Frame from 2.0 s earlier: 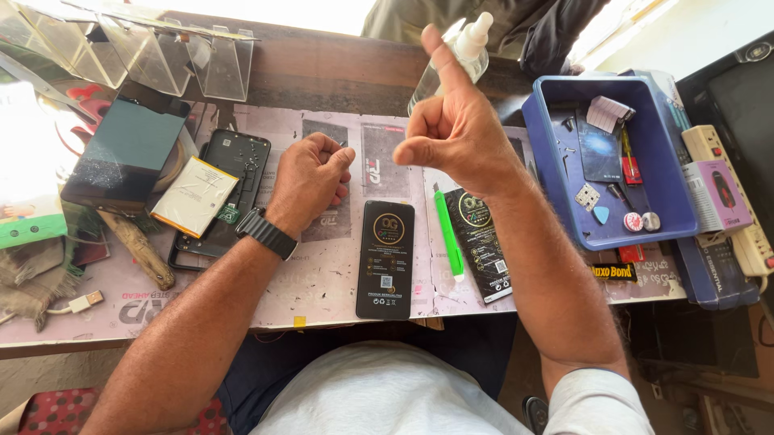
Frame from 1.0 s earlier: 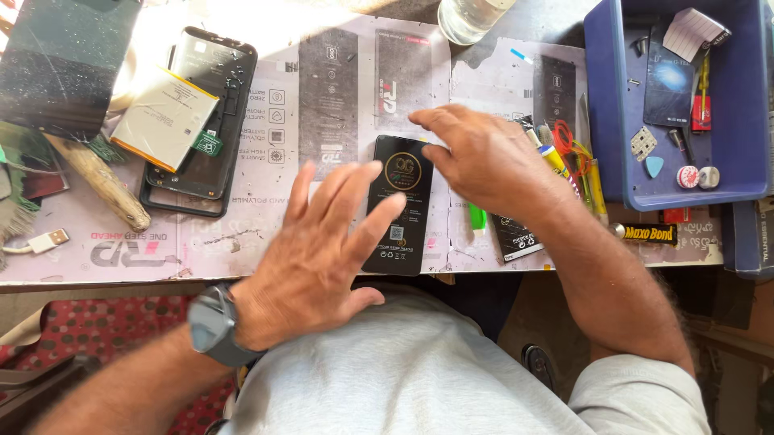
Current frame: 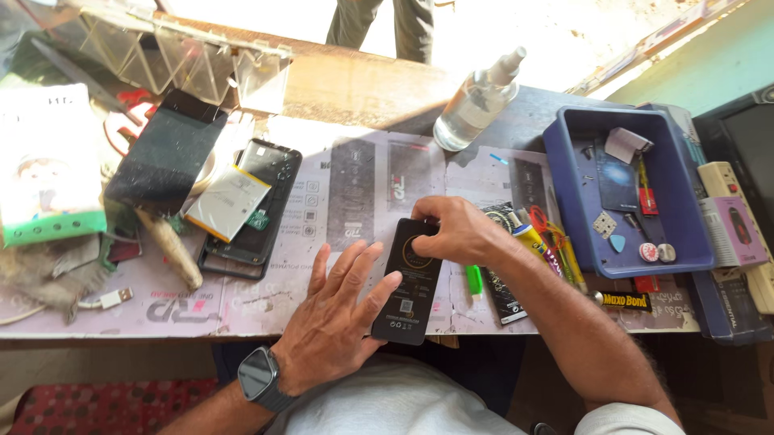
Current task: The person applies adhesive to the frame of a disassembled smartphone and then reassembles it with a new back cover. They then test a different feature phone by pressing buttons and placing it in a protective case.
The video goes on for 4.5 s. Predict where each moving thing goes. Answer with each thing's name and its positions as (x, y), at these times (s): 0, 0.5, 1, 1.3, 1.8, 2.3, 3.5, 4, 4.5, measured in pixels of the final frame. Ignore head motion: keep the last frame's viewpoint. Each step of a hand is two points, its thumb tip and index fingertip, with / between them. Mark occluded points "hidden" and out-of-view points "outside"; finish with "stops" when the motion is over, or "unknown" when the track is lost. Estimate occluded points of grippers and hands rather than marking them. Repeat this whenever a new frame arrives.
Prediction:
black smartphone with gold-printed screen film and open back: (408, 282) (403, 270) (414, 249) (421, 251) (419, 247) (429, 241) (418, 263) (412, 246) (411, 251)
left hand: (385, 345)/(401, 274) (397, 267)/(385, 231) (408, 247)/(416, 235) (411, 247)/(422, 235) (411, 238)/(424, 229) (380, 212)/(406, 221) (412, 243)/(420, 224) (397, 226)/(404, 205) (399, 225)/(405, 206)
right hand: (419, 244)/(420, 229) (421, 241)/(414, 227) (434, 232)/(418, 208) (430, 220)/(419, 208) (432, 216)/(422, 205) (450, 208)/(442, 200) (429, 216)/(425, 210) (423, 231)/(407, 218) (428, 220)/(413, 214)

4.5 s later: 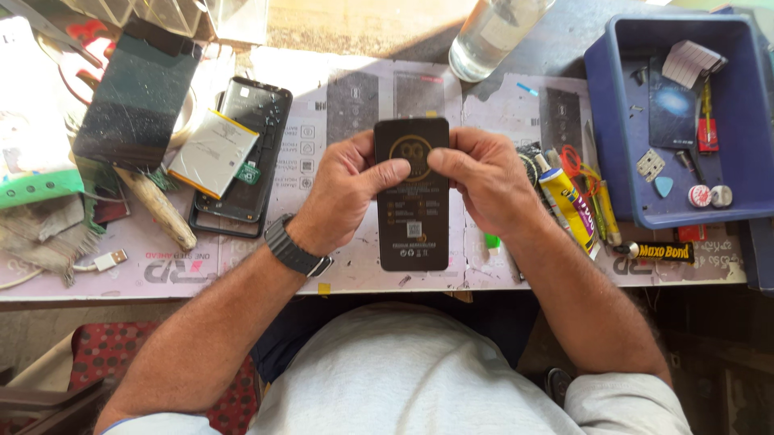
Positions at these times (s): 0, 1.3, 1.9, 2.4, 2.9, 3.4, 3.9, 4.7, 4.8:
black smartphone with gold-printed screen film and open back: (412, 195) (403, 175) (405, 175) (410, 180) (418, 187) (411, 188) (391, 184) (415, 207) (419, 204)
left hand: (404, 164)/(412, 142) (398, 157)/(400, 130) (403, 161)/(405, 134) (405, 166)/(407, 139) (411, 164)/(413, 132) (405, 176)/(406, 146) (383, 175)/(381, 149) (411, 196)/(412, 167) (418, 197)/(419, 168)
right hand: (438, 157)/(422, 151) (419, 182)/(409, 166) (419, 186)/(406, 161) (423, 183)/(413, 158) (424, 171)/(413, 147) (449, 196)/(423, 158) (441, 224)/(416, 205) (427, 192)/(426, 172) (434, 182)/(428, 168)

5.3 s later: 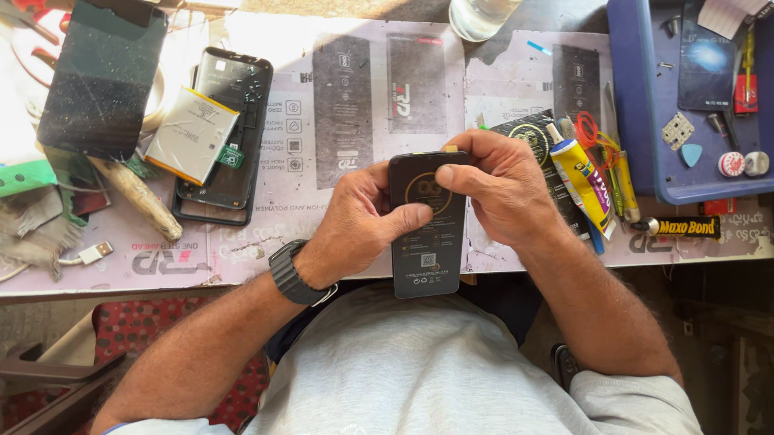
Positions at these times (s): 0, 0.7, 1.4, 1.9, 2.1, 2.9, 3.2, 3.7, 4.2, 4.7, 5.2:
black smartphone with gold-printed screen film and open back: (428, 225) (417, 175) (417, 179) (419, 174) (421, 174) (401, 152) (407, 142) (391, 151) (367, 165) (383, 168) (406, 171)
left hand: (427, 213)/(436, 177) (401, 146)/(410, 136) (401, 156)/(407, 140) (414, 193)/(411, 133) (410, 200)/(411, 131) (391, 187)/(385, 120) (394, 169)/(363, 118) (393, 156)/(376, 114) (380, 173)/(389, 123) (385, 197)/(399, 157) (399, 190)/(389, 139)
right hand: (446, 174)/(441, 163) (431, 198)/(417, 152) (435, 195)/(410, 161) (433, 196)/(419, 148) (435, 206)/(418, 155) (434, 225)/(423, 185) (436, 210)/(428, 175) (418, 210)/(418, 174) (391, 249)/(397, 190) (440, 203)/(435, 170) (442, 193)/(438, 174)

